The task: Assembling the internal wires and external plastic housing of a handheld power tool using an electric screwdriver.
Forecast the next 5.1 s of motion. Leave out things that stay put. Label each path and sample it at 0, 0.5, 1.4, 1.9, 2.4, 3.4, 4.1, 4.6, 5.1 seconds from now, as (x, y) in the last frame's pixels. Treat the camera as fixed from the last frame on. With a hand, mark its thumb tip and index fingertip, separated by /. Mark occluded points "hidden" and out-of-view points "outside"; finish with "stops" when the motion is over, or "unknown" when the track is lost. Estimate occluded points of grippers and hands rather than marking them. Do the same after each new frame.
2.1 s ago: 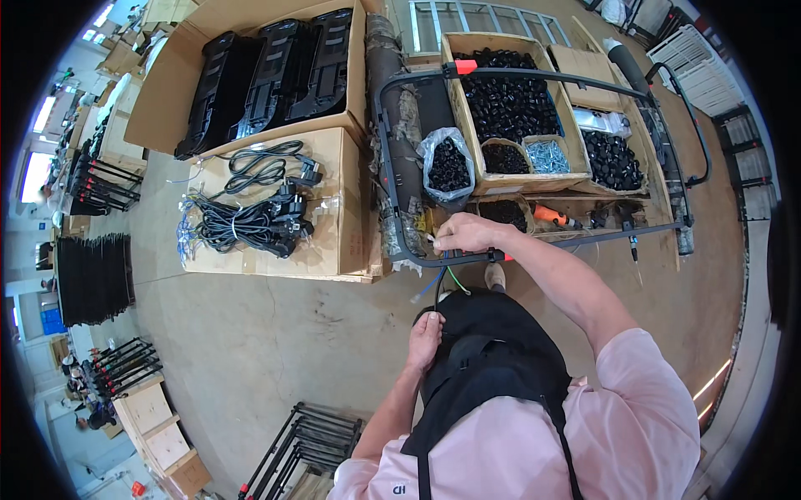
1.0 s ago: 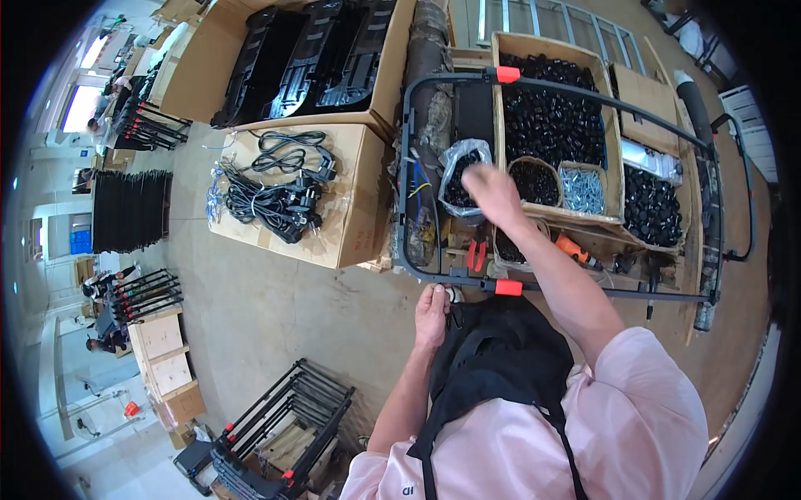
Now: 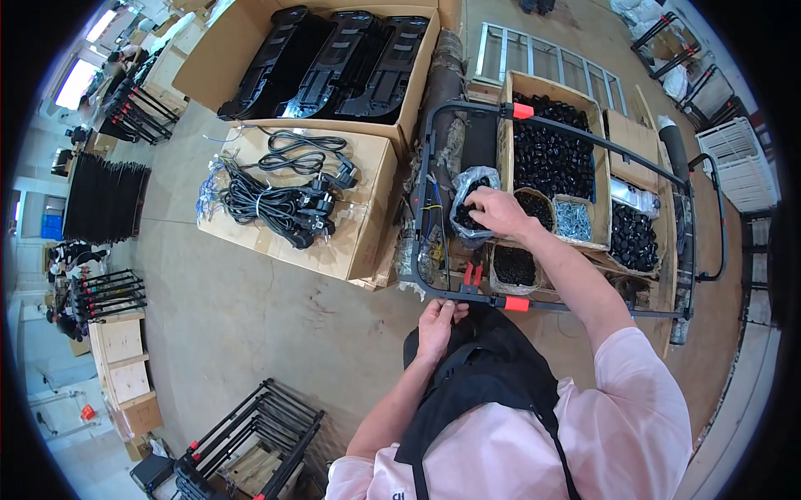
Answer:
black power cord with colored wire ends: (447, 265) (451, 265) (457, 270) (470, 263) (472, 257) (472, 264) (453, 280) (445, 277) (430, 273)
small black cord clip: hidden (494, 243) (450, 301) (434, 308) (440, 308) stops
red-handled pliers: (473, 272) (473, 272) (473, 272) (473, 272) (473, 272) (473, 272) (468, 306) (462, 334) (462, 334)
left hand: (449, 301)/(457, 302) (450, 301)/(456, 304) (446, 303)/(448, 306) (438, 316)/(441, 314) (437, 314)/(441, 312) (435, 316)/(438, 318) (438, 318)/(445, 323) stops
right hand: (477, 214)/(472, 204) (501, 252)/(499, 248) (454, 303)/(448, 301) (444, 312)/(438, 306) (452, 310)/(450, 303) (443, 325)/(443, 314) (460, 310)/(462, 319) (466, 353)/(473, 325) (467, 359)/(468, 317)

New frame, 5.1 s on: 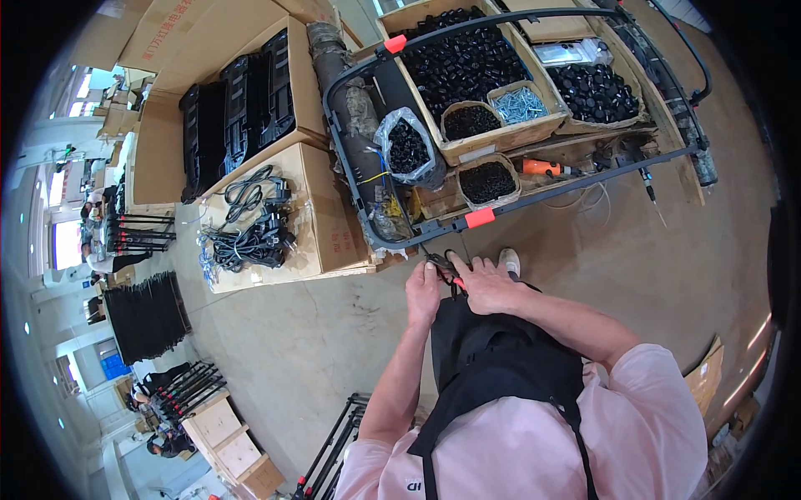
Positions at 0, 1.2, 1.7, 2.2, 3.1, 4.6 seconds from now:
black power cord with colored wire ends: (413, 231) (388, 198) (416, 254) (407, 204) (423, 242) (423, 242)
red-handled pliers: (451, 274) (433, 270) (441, 270) (454, 217) stops
black vented plastic housing cover: (238, 112) (238, 112) (238, 112) (238, 112) (231, 104) (361, 149)
left hand: (429, 263)/(442, 265) (416, 202)/(409, 212) (412, 200)/(408, 212) (413, 210)/(406, 217) (242, 141)/(237, 144) (484, 182)/(489, 174)
right hand: (475, 296)/(459, 254) (432, 289)/(428, 254) (459, 287)/(460, 249) (458, 226)/(459, 231) (524, 267)/(524, 262) (524, 240)/(524, 250)

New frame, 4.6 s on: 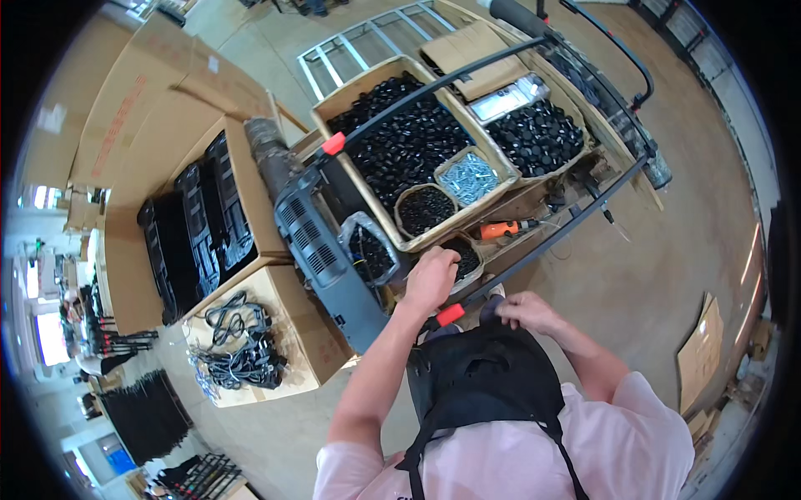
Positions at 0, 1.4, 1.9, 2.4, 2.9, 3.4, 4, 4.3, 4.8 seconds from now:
orange power screwdriver: (503, 229) (573, 279) (607, 248) (550, 210) (476, 247) (394, 257) (321, 257) (311, 257) (306, 269)
handful of small black screws: hidden (455, 267) (460, 252) (457, 257) (420, 277) (378, 279) (359, 288) stops
left hand: (450, 269)/(453, 260) (465, 252)/(467, 260) (461, 235)/(471, 236) (448, 237)/(459, 235) (395, 260)/(408, 255) (353, 270)/(361, 260) (340, 279)/(346, 267) (341, 277)/(350, 264) (342, 280)/(353, 266)
right hand: (498, 311)/(499, 318) (569, 277)/(563, 263) (576, 260)/(585, 214) (525, 231)/(518, 184) (456, 270)/(446, 235) (383, 278)/(369, 246) (314, 278)/(299, 249) (306, 280)/(292, 251) (304, 288)/(292, 271)

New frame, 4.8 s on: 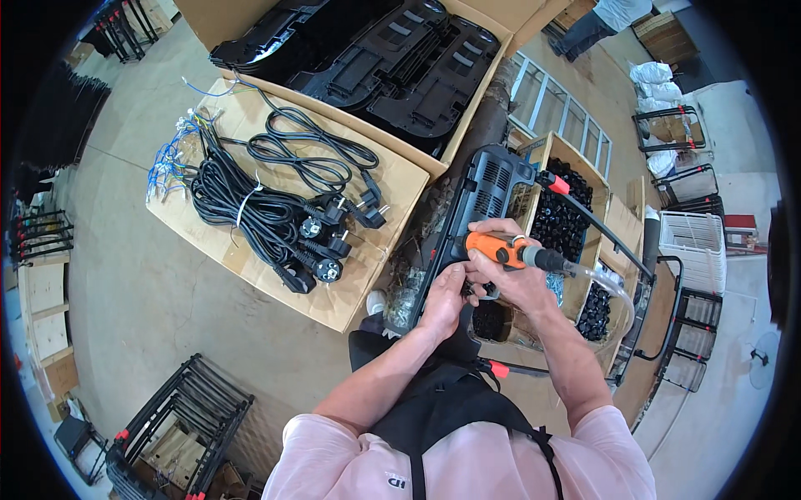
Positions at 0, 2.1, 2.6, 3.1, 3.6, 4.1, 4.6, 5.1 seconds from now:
orange power screwdriver: (501, 250) (542, 396) (544, 395) (526, 399) (510, 391) (521, 396) (504, 393) (485, 387)
handful of small black screws: (467, 289) (477, 385) hidden hidden hidden (443, 378) (445, 377) (438, 388)
left hand: (460, 264)/(478, 266) (475, 359)/(484, 366) (460, 339)/(466, 323) (456, 339)/(464, 328) (445, 343)/(450, 343) (443, 354)/(452, 361) (440, 357)/(453, 362) (442, 367)/(452, 370)
right hand: (476, 255)/(480, 228) (518, 399)/(536, 375) (521, 398)/(538, 375) (504, 401)/(517, 379) (491, 392)/(499, 375) (497, 402)/(510, 376) (479, 397)/(490, 372) (462, 388)/(466, 370)

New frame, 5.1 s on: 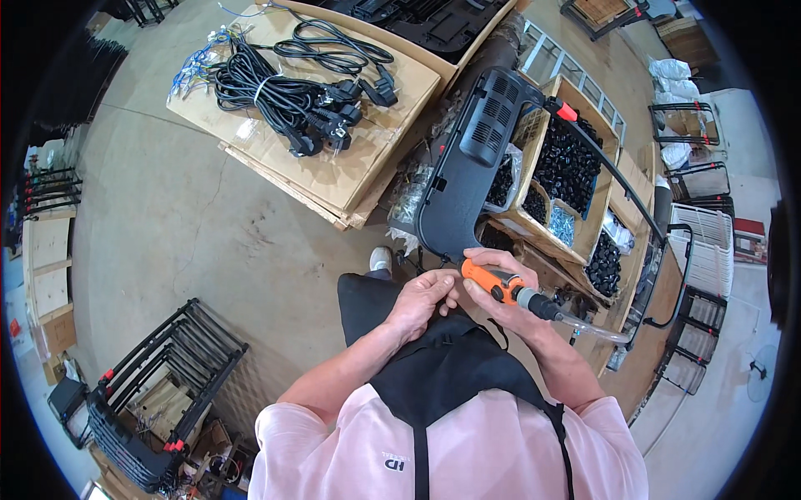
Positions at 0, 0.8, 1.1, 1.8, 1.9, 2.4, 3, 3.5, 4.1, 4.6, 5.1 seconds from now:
orange power screwdriver: (497, 284) (528, 265) (524, 257) (493, 224) (486, 223) (478, 217) (566, 190) (618, 131) (589, 92) (582, 91) (602, 85)
handful of small black screws: (442, 302) (435, 258) (439, 250) (444, 261) (446, 263) (456, 233) (468, 197) (545, 155) (537, 152) (535, 129) (531, 112)
left hand: (448, 276)/(458, 283) (431, 229)/(444, 236) (433, 219)/(446, 225) (441, 234)/(456, 237) (445, 238)/(459, 241) (438, 241)/(452, 243) (463, 167)/(477, 176) (542, 135)/(554, 142) (539, 133)/(546, 139) (530, 105)/(539, 113) (521, 88)/(530, 93)
right hand: (471, 286)/(476, 261) (497, 272)/(511, 232) (493, 264)/(506, 227) (466, 228)/(476, 194) (459, 228)/(466, 197) (450, 227)/(453, 199) (539, 196)/(551, 160) (600, 127)/(608, 110) (572, 91)/(575, 79) (566, 92)/(568, 79) (584, 82)/(585, 68)

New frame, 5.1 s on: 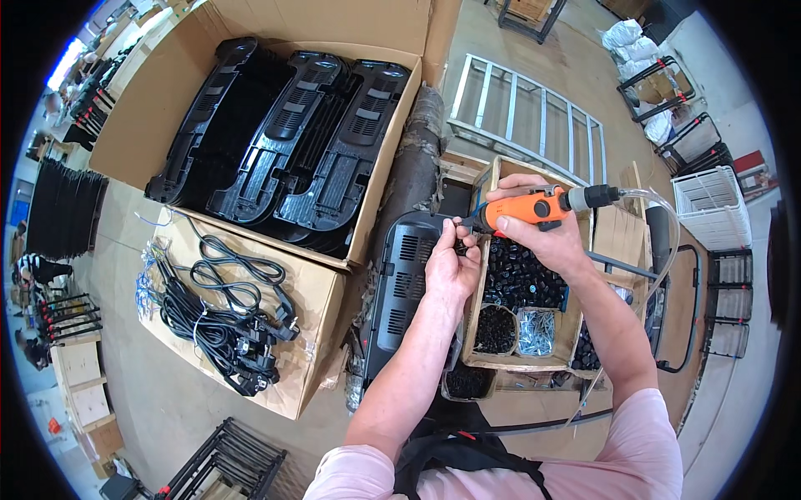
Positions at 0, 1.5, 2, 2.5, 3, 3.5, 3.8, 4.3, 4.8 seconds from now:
orange power screwdriver: (529, 209) (492, 216) (475, 229) (425, 220) (413, 225) (516, 241) (610, 289) (589, 312) (551, 279)
handful of small black screws: (461, 247) (431, 269) (422, 269) (447, 299) (454, 361) (452, 383) hidden hidden hidden
left hand: (443, 220)/(455, 221) (408, 244)/(423, 242) (402, 244)/(415, 241) (435, 277)/(448, 270) (447, 341)/(462, 338) (459, 366)/(468, 365) (473, 366)/(472, 364) (486, 271)/(476, 245) (493, 272)/(489, 256)
right hand: (501, 222)/(504, 187) (462, 234)/(461, 192) (446, 249)/(445, 205) (401, 242)/(400, 209) (391, 248)/(392, 223) (476, 262)/(484, 217) (586, 297)/(596, 265) (575, 313)/(582, 295) (540, 283)/(545, 273)

